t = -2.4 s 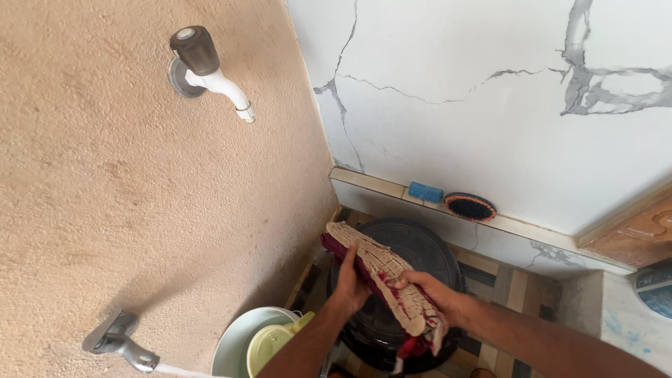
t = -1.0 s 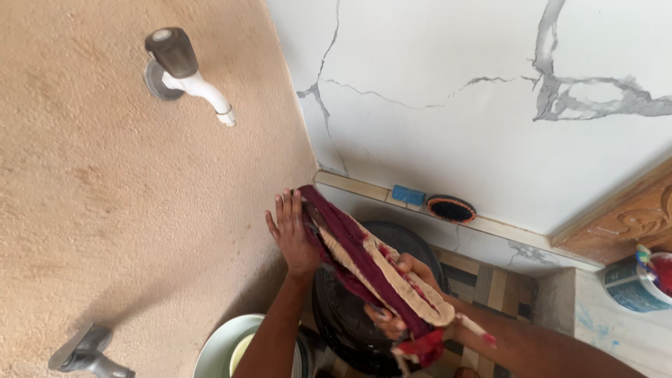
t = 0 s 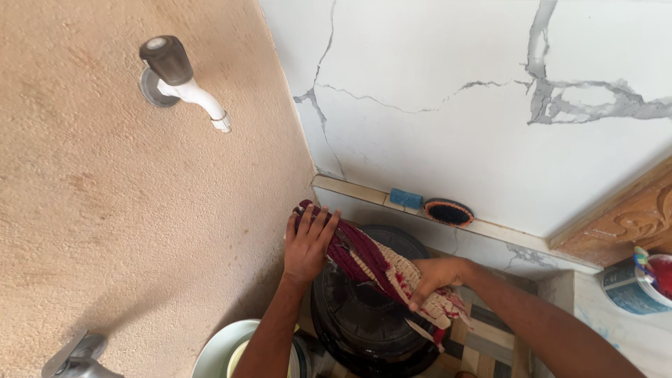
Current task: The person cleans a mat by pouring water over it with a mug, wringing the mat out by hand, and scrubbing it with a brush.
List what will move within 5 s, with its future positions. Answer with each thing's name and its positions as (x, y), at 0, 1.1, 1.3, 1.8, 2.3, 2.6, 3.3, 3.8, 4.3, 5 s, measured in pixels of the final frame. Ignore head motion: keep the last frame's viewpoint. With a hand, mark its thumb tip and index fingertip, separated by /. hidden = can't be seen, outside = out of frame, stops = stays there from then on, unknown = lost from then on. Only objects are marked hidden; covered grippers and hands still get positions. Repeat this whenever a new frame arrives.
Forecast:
maroon and beige woven mat: (376, 265) (364, 248) (368, 247) (376, 240) (367, 242) (369, 247) (380, 278) (378, 270) (367, 265) (359, 265)
left hand: (326, 237)/(335, 211) (332, 254)/(326, 238) (346, 257)/(337, 243) (356, 266)/(346, 246) (345, 251)/(332, 243) (337, 254)/(321, 236) (330, 263)/(329, 240) (343, 282)/(345, 255) (366, 291)/(331, 244) (346, 233)/(323, 205)
right hand: (414, 308)/(394, 285) (389, 267)/(392, 234) (397, 259)/(396, 228) (412, 247)/(404, 219) (401, 256)/(394, 220) (400, 272)/(407, 234) (414, 301)/(415, 274) (411, 281)/(404, 290) (394, 265)/(373, 285) (386, 270)/(358, 287)

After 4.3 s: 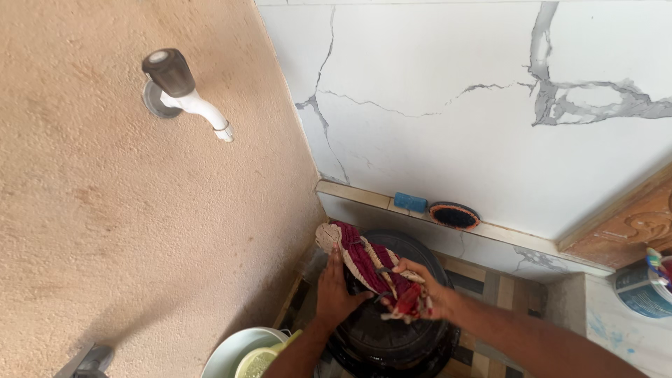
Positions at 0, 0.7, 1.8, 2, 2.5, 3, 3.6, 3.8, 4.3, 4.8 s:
maroon and beige woven mat: (372, 269) (363, 269) (368, 265) (371, 261) (379, 255) (379, 255) (377, 273) (379, 276) (375, 282) (373, 282)
left hand: (372, 295)/(335, 248) (350, 237)/(327, 209) (350, 274)/(343, 236) (346, 269)/(340, 244) (365, 271)/(350, 253) (367, 273)/(351, 251) (361, 298)/(339, 261) (361, 301)/(346, 265) (352, 289)/(353, 266) (359, 293)/(354, 265)
right hand: (399, 269)/(379, 289) (391, 274)/(363, 292) (400, 307)/(402, 270) (395, 296)/(395, 251) (396, 277)/(393, 245) (398, 277)/(396, 239) (402, 288)/(402, 258) (406, 292)/(404, 260) (405, 289)/(405, 286) (406, 289)/(410, 288)

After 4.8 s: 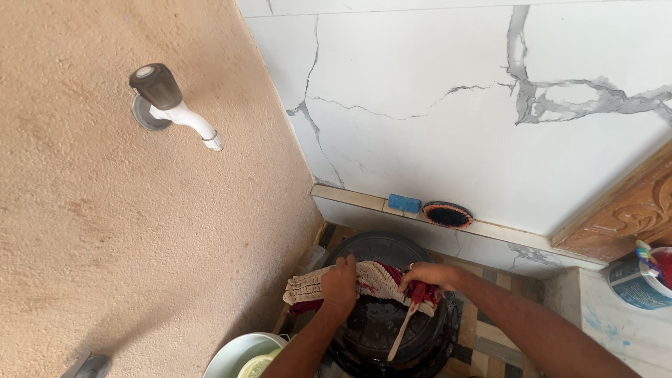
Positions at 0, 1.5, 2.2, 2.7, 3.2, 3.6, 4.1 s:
left hand: (356, 293)/(350, 265) (356, 305)/(356, 258) (355, 308)/(355, 258) (353, 303)/(356, 254) (354, 302)/(356, 252) (364, 302)/(356, 249) (353, 295)/(358, 250)
right hand: (401, 286)/(406, 286) (398, 304)/(405, 277) (397, 303)/(405, 266) (395, 302)/(405, 269) (395, 303)/(405, 274) (395, 302)/(405, 272) (395, 303)/(402, 264)

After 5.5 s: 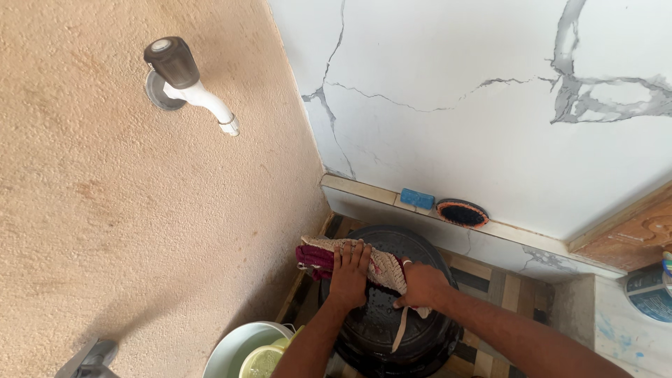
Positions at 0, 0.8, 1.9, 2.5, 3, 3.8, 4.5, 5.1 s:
maroon and beige woven mat: (377, 267) (376, 265) (372, 252) (380, 262) stops
left hand: (359, 288)/(366, 244) (364, 284)/(369, 240) (348, 255)/(334, 237) (366, 227)/(348, 201) (368, 244)/(347, 214) (364, 259)/(359, 233) (366, 263)/(358, 239) (368, 255)/(357, 228)
right hand: (398, 309)/(406, 263) (396, 309)/(405, 252) (391, 253)/(380, 270) (403, 267)/(369, 284) (403, 278)/(377, 286) (394, 298)/(388, 274) (391, 288)/(402, 262) (389, 301)/(402, 252)

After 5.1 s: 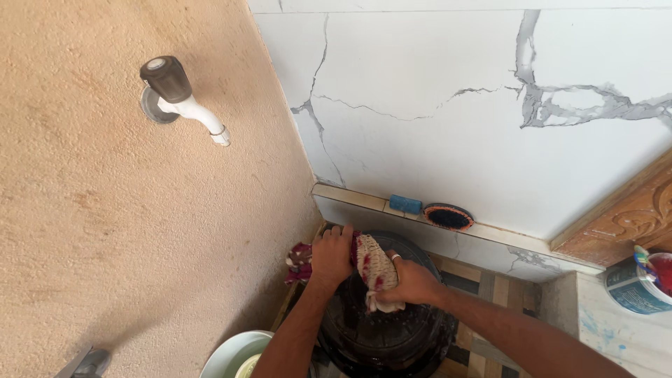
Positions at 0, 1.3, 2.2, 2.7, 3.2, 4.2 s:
maroon and beige woven mat: (368, 262) (390, 276) (376, 264) (378, 263) (400, 275) (402, 291)
left hand: (358, 255)/(347, 230) (375, 285)/(365, 239) (358, 269)/(342, 279) (359, 272)/(349, 269) (343, 267)/(352, 231) (355, 243)/(351, 212)
right hand: (379, 298)/(391, 252) (386, 292)/(394, 268) (368, 294)/(380, 232) (389, 280)/(381, 238) (387, 265)/(381, 254) (395, 268)/(364, 284)

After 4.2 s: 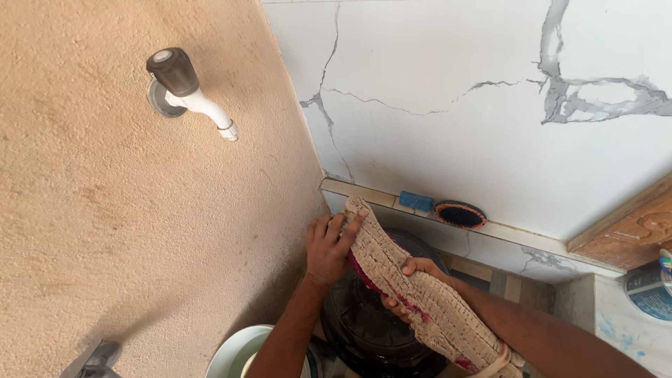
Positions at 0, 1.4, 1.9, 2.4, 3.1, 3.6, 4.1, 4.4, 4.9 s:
maroon and beige woven mat: (413, 294) (395, 271) (392, 278) (394, 281) (391, 293) (391, 302) (389, 301) (390, 297) (394, 303)
left hand: (364, 244)/(360, 213) (319, 201)/(359, 182) (353, 210)/(362, 206) (366, 217)/(364, 210) (383, 236)/(374, 225) (391, 251)/(374, 232) (392, 250)/(375, 231) (384, 244)/(378, 235) (382, 230)/(361, 235)
right hand: (405, 270)/(373, 286) (407, 252)/(365, 264) (388, 269)/(372, 280) (375, 286)/(364, 258) (372, 296)/(370, 277) (368, 296)/(370, 283) (369, 295)/(371, 281) (372, 301)/(369, 276) (354, 287)/(377, 246)

